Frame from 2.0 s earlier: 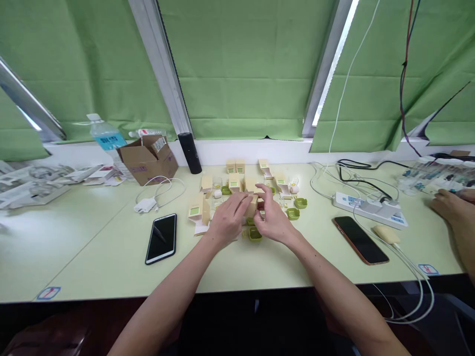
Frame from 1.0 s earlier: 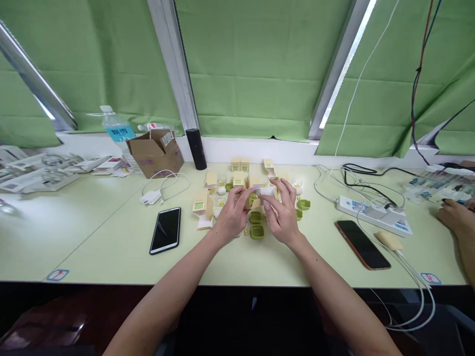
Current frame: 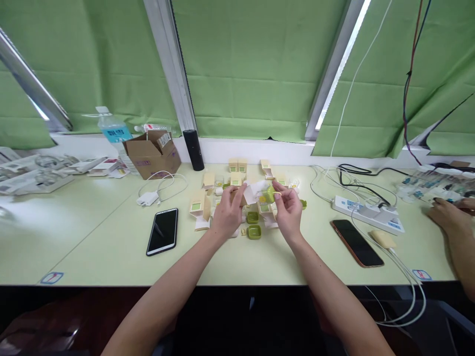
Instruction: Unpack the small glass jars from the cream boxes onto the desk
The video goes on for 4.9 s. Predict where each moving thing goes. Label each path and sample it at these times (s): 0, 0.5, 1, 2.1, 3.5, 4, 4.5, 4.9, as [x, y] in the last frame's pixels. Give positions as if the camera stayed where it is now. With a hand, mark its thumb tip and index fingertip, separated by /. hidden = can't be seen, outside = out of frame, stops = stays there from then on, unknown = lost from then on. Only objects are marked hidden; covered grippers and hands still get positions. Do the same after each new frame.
cream box with green label: [249, 195] [239, 186] [243, 187] [254, 190] [255, 188] [255, 193] [244, 191] [252, 172]
clear square glass jar: [267, 196] [275, 237] [273, 241] stops
green jar lid: [272, 193] [277, 232] [274, 236] stops
left hand: [236, 203]/[245, 185] [242, 196]/[231, 176] [233, 186]/[238, 182] [250, 206]/[243, 187] [248, 205]/[245, 190] [254, 211]/[245, 186] [238, 192]/[234, 193] [233, 188]/[230, 187]
right hand: [274, 192]/[277, 199] [280, 227]/[283, 232] [266, 198]/[263, 190] [259, 196]/[257, 188] [259, 195]/[262, 190] [257, 194]/[259, 192] [250, 200]/[260, 185] [257, 183]/[259, 183]

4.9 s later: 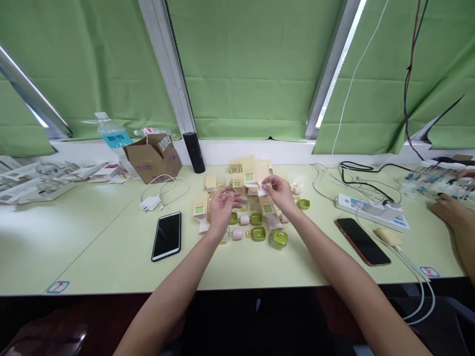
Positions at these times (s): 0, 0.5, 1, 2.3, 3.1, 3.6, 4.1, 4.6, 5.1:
cream box with green label: [255, 173] [260, 161] [267, 167] stops
clear square glass jar: [279, 242] [279, 242] [279, 242] [278, 242] [263, 240] [280, 239] stops
green jar lid: [280, 237] [280, 237] [280, 237] [280, 238] [303, 219] [305, 212] [265, 194] [255, 198] [256, 198]
small white cylinder insert: hidden hidden hidden hidden [296, 219] [298, 215] [259, 199] stops
small yellow ring handle: [281, 235] [281, 235] [281, 235] hidden [310, 217] [312, 211] hidden hidden hidden
left hand: [237, 191]/[234, 189] [238, 193]/[235, 192] [237, 193]/[235, 192] [276, 249]/[279, 224] [260, 250]/[265, 227] [280, 245]/[282, 224] [260, 204]/[262, 187] [255, 205]/[255, 188] [257, 203]/[260, 192]
right hand: [261, 184]/[262, 184] [261, 162]/[261, 163] [270, 163]/[267, 159] [285, 235]/[283, 237] [309, 214]/[309, 218] [311, 207]/[310, 213] [262, 189]/[264, 194] [258, 203]/[257, 193] [261, 203]/[256, 196]

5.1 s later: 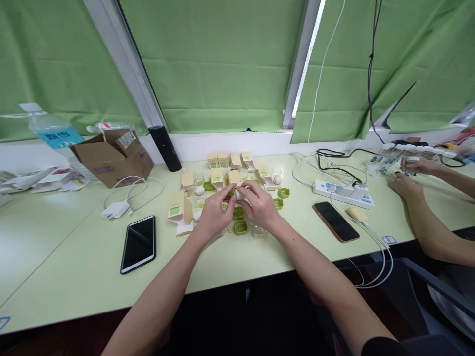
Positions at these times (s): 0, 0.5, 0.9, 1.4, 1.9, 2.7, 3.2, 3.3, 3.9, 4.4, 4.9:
green jar lid: [232, 192] [232, 194] [232, 193] [227, 185] [229, 187] [233, 188] [238, 191] [240, 192] [243, 193] [237, 199] [236, 198]
small white cylinder insert: [239, 194] [239, 194] [242, 191] [278, 207] [273, 221] stops
left hand: [235, 197]/[238, 186] [231, 195]/[236, 187] [233, 199]/[234, 188] [227, 193]/[224, 180] [229, 193]/[227, 181] [232, 196]/[230, 182] [238, 199]/[236, 184] [239, 201]/[238, 184] [230, 192]/[237, 193] [233, 192]/[236, 203] [234, 191]/[237, 200]
right hand: [239, 197]/[234, 190] [239, 198]/[234, 189] [242, 195]/[239, 185] [278, 211]/[276, 201] [277, 228]/[271, 220] [273, 207]/[266, 205] [241, 200]/[238, 187] [241, 203]/[240, 184] [245, 202]/[240, 184] [241, 206]/[235, 190] [242, 204]/[235, 188]

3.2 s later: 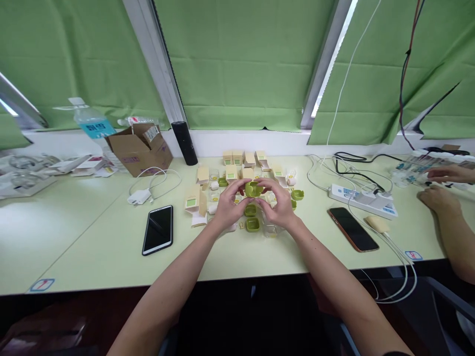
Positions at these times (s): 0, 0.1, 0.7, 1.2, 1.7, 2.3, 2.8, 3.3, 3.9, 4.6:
green jar lid: [253, 189] [255, 190] [258, 191] [252, 197] [251, 196] [252, 197] [253, 198] [239, 185] [247, 186] [260, 199]
small yellow ring handle: hidden hidden [258, 189] [253, 195] [253, 194] [254, 193] [256, 193] [293, 197] [294, 223] hidden
left hand: [253, 197]/[251, 181] [254, 198]/[254, 182] [247, 188]/[252, 191] [250, 189]/[251, 200] [251, 188]/[252, 197] [249, 187]/[254, 194] [255, 191]/[259, 200] [235, 179]/[239, 181] [246, 190]/[241, 181] [259, 206]/[256, 185]
right hand: [256, 198]/[254, 185] [256, 200]/[256, 182] [260, 200]/[257, 182] [256, 204]/[251, 187] [257, 202]/[252, 185] [253, 203]/[250, 194] [259, 197]/[253, 199] [294, 198]/[291, 198] [298, 222]/[296, 222] [257, 207]/[255, 190]

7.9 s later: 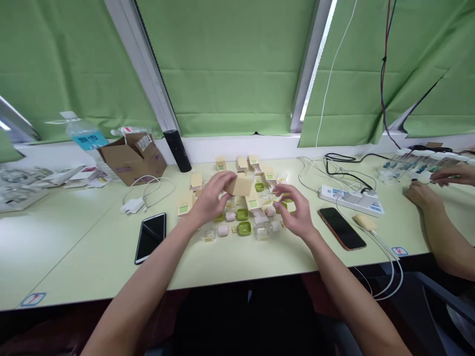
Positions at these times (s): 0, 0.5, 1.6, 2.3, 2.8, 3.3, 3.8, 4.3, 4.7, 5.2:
cream box with green label: [240, 186] [241, 200] [239, 191] [232, 196] [236, 197] [230, 194] [223, 190] [222, 185] [232, 180] [242, 185]
glass jar with green lid: hidden hidden hidden hidden hidden [241, 192] [240, 227] [235, 244] stops
left hand: [230, 195]/[237, 177] [231, 209]/[239, 203] [239, 207]/[228, 189] [237, 207]/[232, 190] [239, 211]/[236, 201] [229, 207]/[228, 193] [228, 201]/[213, 186] [220, 191]/[214, 181] [224, 183]/[236, 183] [230, 192]/[224, 182]
right hand: [275, 201]/[273, 188] [237, 211]/[233, 191] [240, 196]/[249, 180] [241, 202]/[236, 186] [247, 196]/[242, 198] [243, 188]/[243, 191] [244, 221]/[246, 224] [242, 215]/[242, 213] [246, 186]/[236, 182] [251, 188]/[249, 181]

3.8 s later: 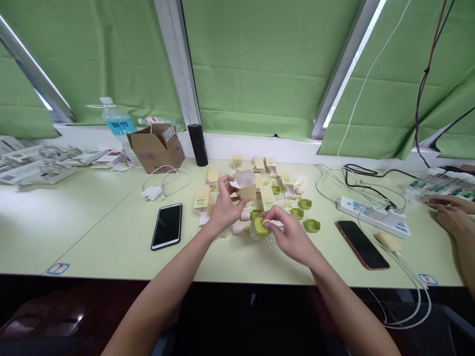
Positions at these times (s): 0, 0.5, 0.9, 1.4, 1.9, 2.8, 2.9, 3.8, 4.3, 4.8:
cream box with green label: [246, 188] [247, 183] [257, 179] [267, 185] [267, 186] [265, 186] [264, 187] [266, 189] [266, 193] [270, 193]
glass jar with green lid: [260, 227] [252, 243] stops
left hand: [247, 199]/[234, 182] [243, 188]/[235, 178] [248, 180]/[258, 182] [253, 190]/[246, 179] [263, 202]/[252, 185] [263, 202]/[251, 188] [262, 203]/[250, 189] [256, 202]/[257, 187] [266, 208]/[256, 182] [265, 199]/[260, 206]
right hand: [264, 222]/[266, 225] [262, 215]/[262, 213] [271, 186]/[258, 181] [276, 189]/[272, 182] [272, 189]/[271, 182] [267, 195]/[270, 181] [265, 195]/[270, 181] [273, 189]/[274, 182] [272, 190]/[267, 188] [272, 190]/[275, 187]

